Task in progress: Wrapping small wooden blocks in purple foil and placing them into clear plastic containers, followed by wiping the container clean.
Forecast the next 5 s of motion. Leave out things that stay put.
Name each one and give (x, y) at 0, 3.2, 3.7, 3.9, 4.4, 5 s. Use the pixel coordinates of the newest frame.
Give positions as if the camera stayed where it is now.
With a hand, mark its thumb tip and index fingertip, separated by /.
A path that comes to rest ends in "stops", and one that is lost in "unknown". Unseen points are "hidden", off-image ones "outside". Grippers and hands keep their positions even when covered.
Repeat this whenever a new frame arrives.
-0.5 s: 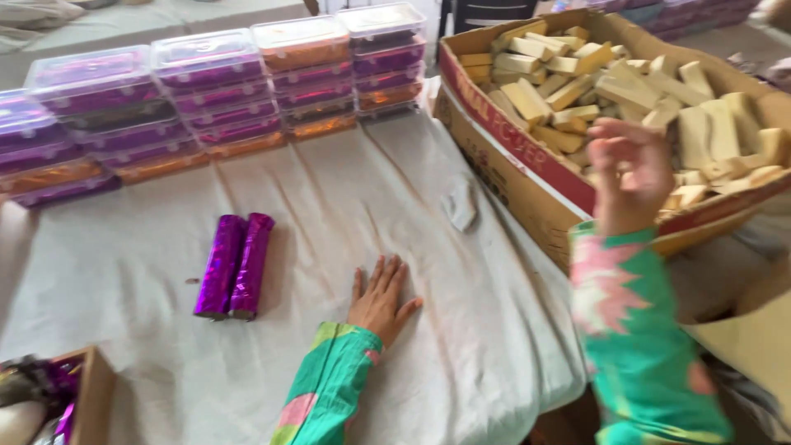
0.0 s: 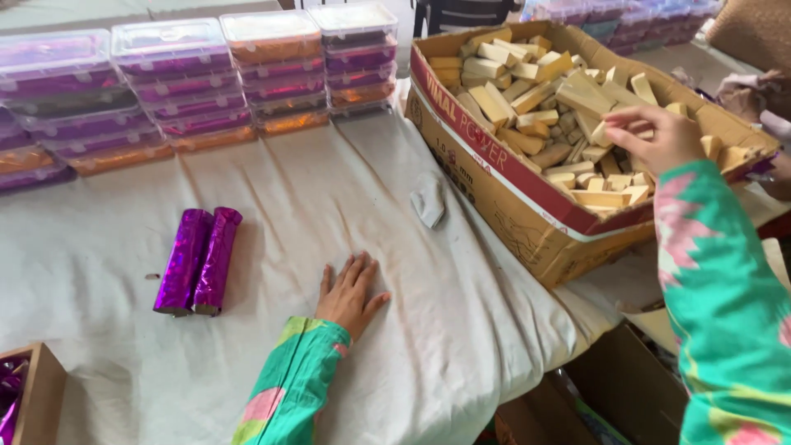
clear plastic container with hinged lid: hidden outside (334, 255) (341, 242) (338, 248) (330, 239)
small grey-white cloth: (429, 200) (375, 234) (397, 208) (395, 206) (385, 206) (361, 247)
left hand: (386, 294)/(371, 259) outside (312, 252)/(277, 225) (342, 286)/(313, 229) (288, 242)/(254, 241) (281, 245)/(252, 247)
right hand: (612, 131)/(612, 119) (377, 233)/(371, 221) (404, 204)/(406, 192) (402, 202)/(402, 188) (398, 206)/(397, 199) (370, 240)/(365, 236)

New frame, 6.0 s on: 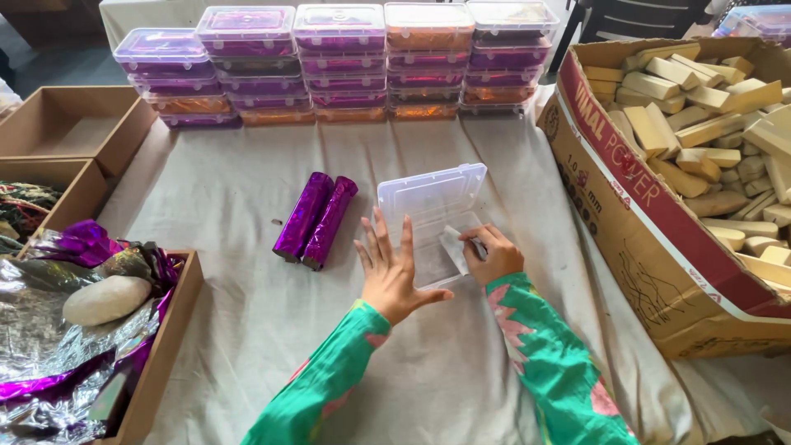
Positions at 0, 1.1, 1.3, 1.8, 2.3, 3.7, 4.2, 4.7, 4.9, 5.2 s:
clear plastic container with hinged lid: (435, 232) (441, 218) stops
small grey-white cloth: (456, 247) (418, 246) (428, 238) (437, 255) (445, 234) (421, 240) (417, 240) (431, 234) (447, 230) (428, 239)
left hand: (451, 300)/(401, 215) (437, 289)/(381, 223) stops
right hand: (468, 243)/(465, 237) (417, 250)/(411, 239) (440, 259)/(424, 246) (445, 253)/(436, 246) (444, 249)/(444, 241) (421, 251)/(422, 243) (432, 239)/(422, 226) (424, 251)/(424, 242) (429, 240)/(436, 231) (424, 239)/(420, 232)

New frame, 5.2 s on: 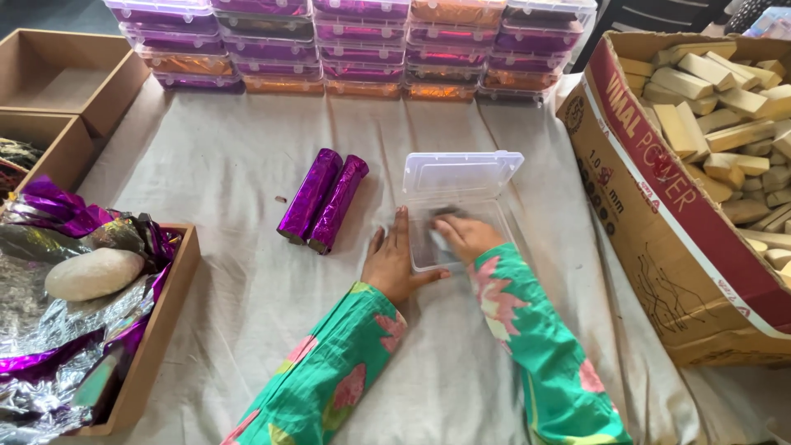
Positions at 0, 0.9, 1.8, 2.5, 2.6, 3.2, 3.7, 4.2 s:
small grey-white cloth: (442, 230) (426, 226) (439, 243) (425, 221) (430, 222) (454, 246) (416, 229) (471, 219)
right hand: (440, 230)/(434, 222) (436, 238)/(421, 221) (430, 243)/(440, 255) (408, 255)/(411, 235) (418, 247)/(422, 228) (443, 234)/(463, 257) (416, 246)/(416, 234) (457, 219)/(472, 222)

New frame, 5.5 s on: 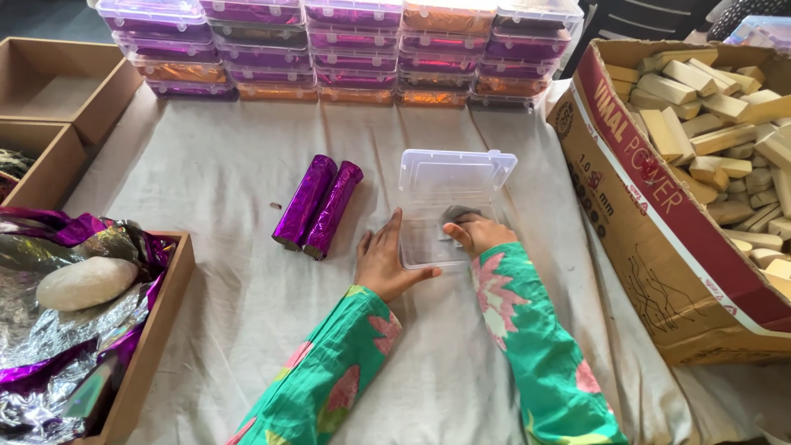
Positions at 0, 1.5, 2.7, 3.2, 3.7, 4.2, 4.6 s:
small grey-white cloth: (456, 222) (425, 225) (422, 227) (465, 244) (408, 250) (440, 224) (415, 251)
left hand: (439, 277)/(393, 210) (433, 276)/(393, 210) (433, 275)/(393, 209) (438, 275)/(392, 210) (423, 272)/(391, 209) (438, 275)/(392, 209) (437, 274)/(392, 210)
right hand: (446, 227)/(457, 225) (407, 252)/(410, 237) (410, 258)/(415, 229) (433, 250)/(471, 261) (400, 272)/(412, 263) (441, 242)/(432, 232) (420, 245)/(423, 263)

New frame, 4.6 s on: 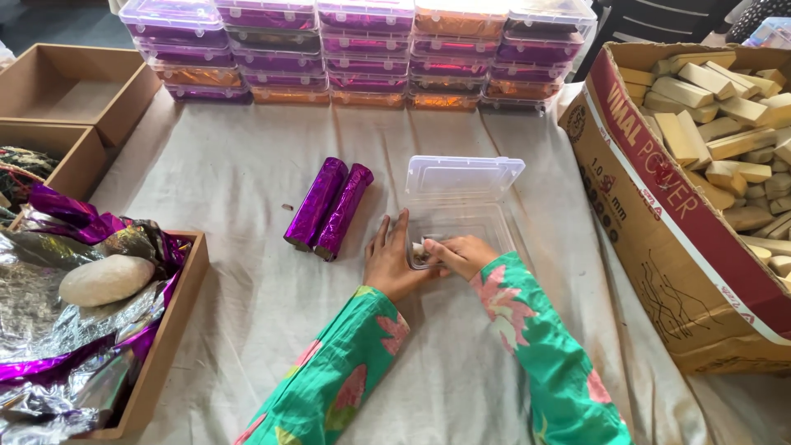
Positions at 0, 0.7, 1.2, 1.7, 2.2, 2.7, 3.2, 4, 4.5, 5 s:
small grey-white cloth: (423, 252) (482, 221) (425, 228) (422, 236) (483, 225) (430, 251) (435, 241) (477, 223) (505, 221) (537, 219)
right hand: (428, 246)/(432, 264) (454, 233)/(476, 227) (417, 254)/(419, 248) (410, 250)/(415, 255) (459, 228)/(473, 237) (441, 243)/(442, 254) (432, 247)/(436, 249) (447, 238)/(461, 227) (413, 256)/(433, 260) (518, 221)/(530, 203)

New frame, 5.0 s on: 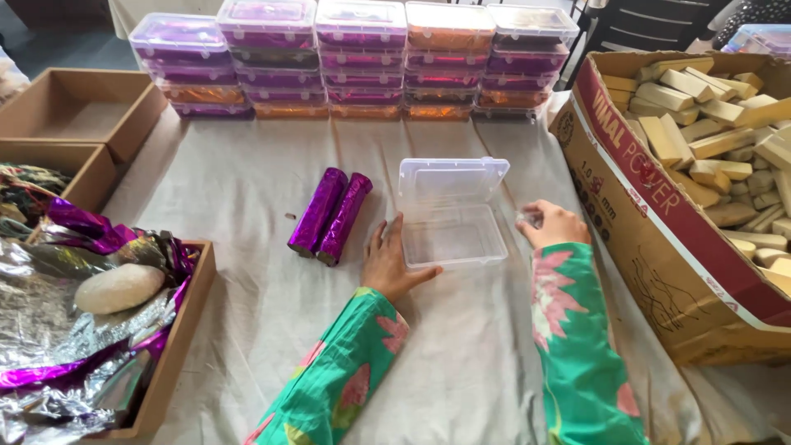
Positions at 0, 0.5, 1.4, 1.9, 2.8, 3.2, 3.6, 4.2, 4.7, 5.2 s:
small grey-white cloth: (528, 221) (542, 244) stops
purple foil-wrapped block: (344, 219) (346, 213) (395, 205) (438, 234) (432, 235) (425, 241) (426, 245) (434, 241) (429, 247) (427, 247)
left hand: (439, 274)/(396, 214) (354, 227)/(336, 207) (384, 220)/(375, 200) (423, 248)/(416, 223) (418, 250)/(413, 229) (408, 244)/(406, 239) (404, 241)/(412, 247) (423, 253)/(422, 230) (417, 244)/(419, 234) (412, 241)/(409, 237)
right hand: (512, 225)/(524, 208) (437, 248)/(440, 238) (454, 231)/(457, 211) (502, 214)/(481, 208) (493, 216)/(497, 207) (438, 248)/(434, 227) (443, 248)/(431, 232) (449, 242)/(443, 235) (439, 257)/(440, 231) (437, 261)/(439, 229)

